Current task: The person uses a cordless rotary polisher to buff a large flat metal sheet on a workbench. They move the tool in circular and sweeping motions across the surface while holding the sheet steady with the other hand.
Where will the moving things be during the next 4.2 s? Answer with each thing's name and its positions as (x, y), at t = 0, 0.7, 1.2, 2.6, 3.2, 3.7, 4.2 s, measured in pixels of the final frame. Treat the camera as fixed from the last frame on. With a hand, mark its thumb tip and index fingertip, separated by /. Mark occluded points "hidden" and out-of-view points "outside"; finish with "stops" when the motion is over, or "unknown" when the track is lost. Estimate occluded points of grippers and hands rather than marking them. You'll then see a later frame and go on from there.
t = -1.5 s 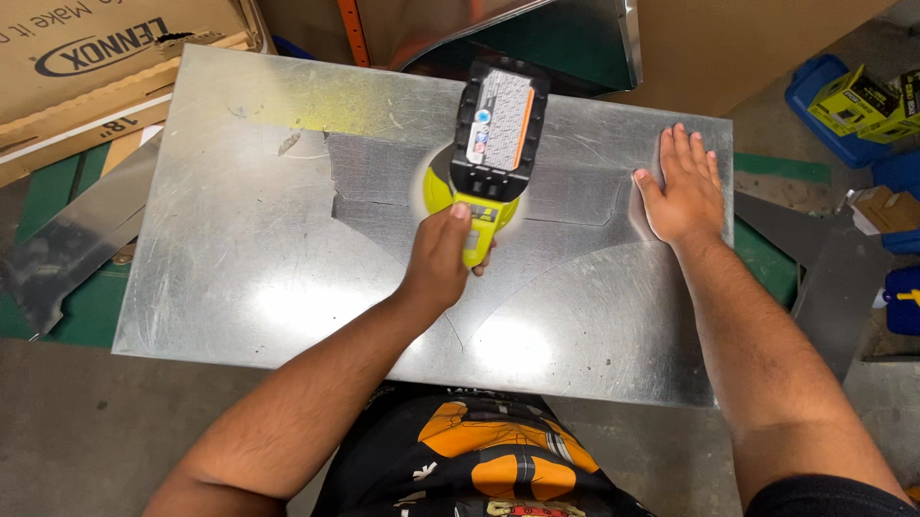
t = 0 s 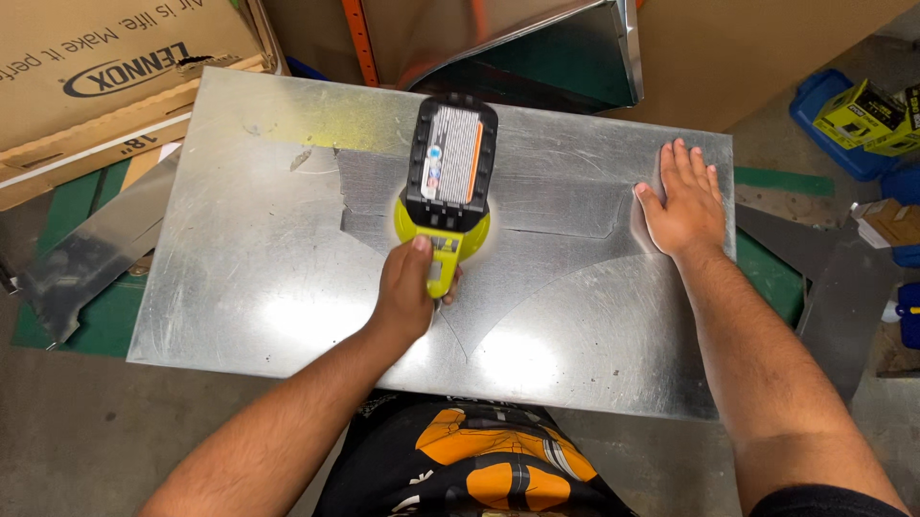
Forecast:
lime green and black cordless polisher: (443, 210) (529, 231) (464, 199) (474, 204) (523, 269) (490, 188) (385, 185)
left hand: (422, 236)/(458, 267) (506, 246)/(531, 282) (444, 222)/(473, 251) (453, 225)/(482, 257) (501, 288)/(527, 322) (473, 212)/(501, 238) (370, 208)/(411, 240)

